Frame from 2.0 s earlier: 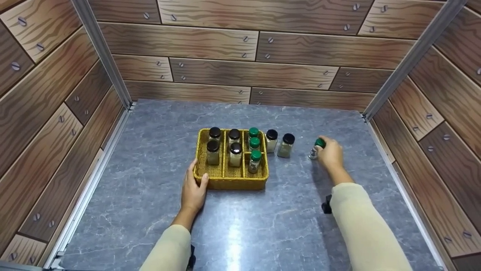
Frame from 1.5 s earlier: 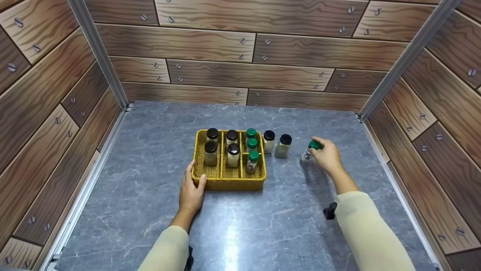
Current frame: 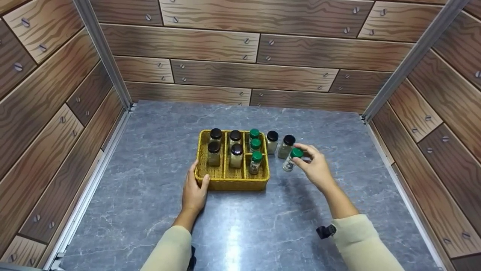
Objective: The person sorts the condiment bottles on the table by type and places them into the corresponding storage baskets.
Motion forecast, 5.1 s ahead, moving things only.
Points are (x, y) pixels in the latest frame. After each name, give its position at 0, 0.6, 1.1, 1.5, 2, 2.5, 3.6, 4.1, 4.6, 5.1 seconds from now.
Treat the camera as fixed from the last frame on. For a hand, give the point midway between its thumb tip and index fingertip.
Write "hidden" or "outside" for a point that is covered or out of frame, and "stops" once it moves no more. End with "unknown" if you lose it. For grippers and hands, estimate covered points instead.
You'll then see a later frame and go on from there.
green-capped spice bottle: (292, 160) (272, 163) (261, 166) (257, 169) stops
right hand: (298, 154) (279, 159) (267, 164) (262, 169) (261, 172) (261, 172) (265, 168) (277, 161) (291, 152) (298, 144)

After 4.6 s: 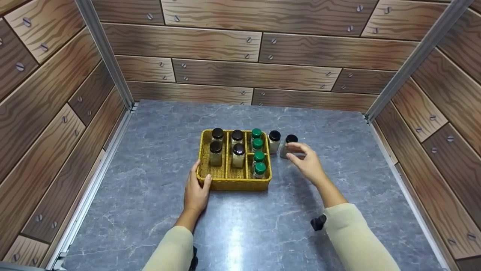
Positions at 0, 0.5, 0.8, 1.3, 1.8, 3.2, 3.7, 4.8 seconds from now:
right hand: (293, 152) (300, 143) (298, 140) (294, 142) (293, 143) (296, 144) (300, 146) (295, 145)

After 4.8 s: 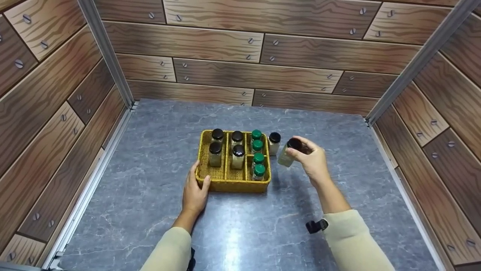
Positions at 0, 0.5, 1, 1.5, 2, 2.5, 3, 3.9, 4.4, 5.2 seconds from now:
black-capped bottle of dark spice: (289, 153) (271, 154) (246, 156) (222, 161) (217, 166) stops
right hand: (295, 147) (276, 148) (250, 152) (226, 157) (221, 162) (220, 164) (220, 164) (221, 164) (223, 161) (259, 145)

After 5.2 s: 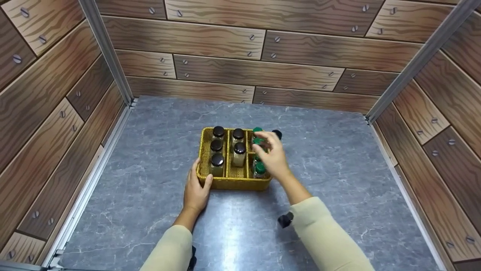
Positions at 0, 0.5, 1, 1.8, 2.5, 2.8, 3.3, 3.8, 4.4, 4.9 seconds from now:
black-capped bottle of white seasoning: (277, 135) (277, 135) (277, 135) (276, 141) (276, 144) (280, 147) (286, 144) (283, 145) (262, 153) (241, 159)
right hand: (260, 143) (279, 137) (282, 137) (280, 139) (281, 143) (285, 144) (291, 141) (287, 141) (265, 149) (245, 155)

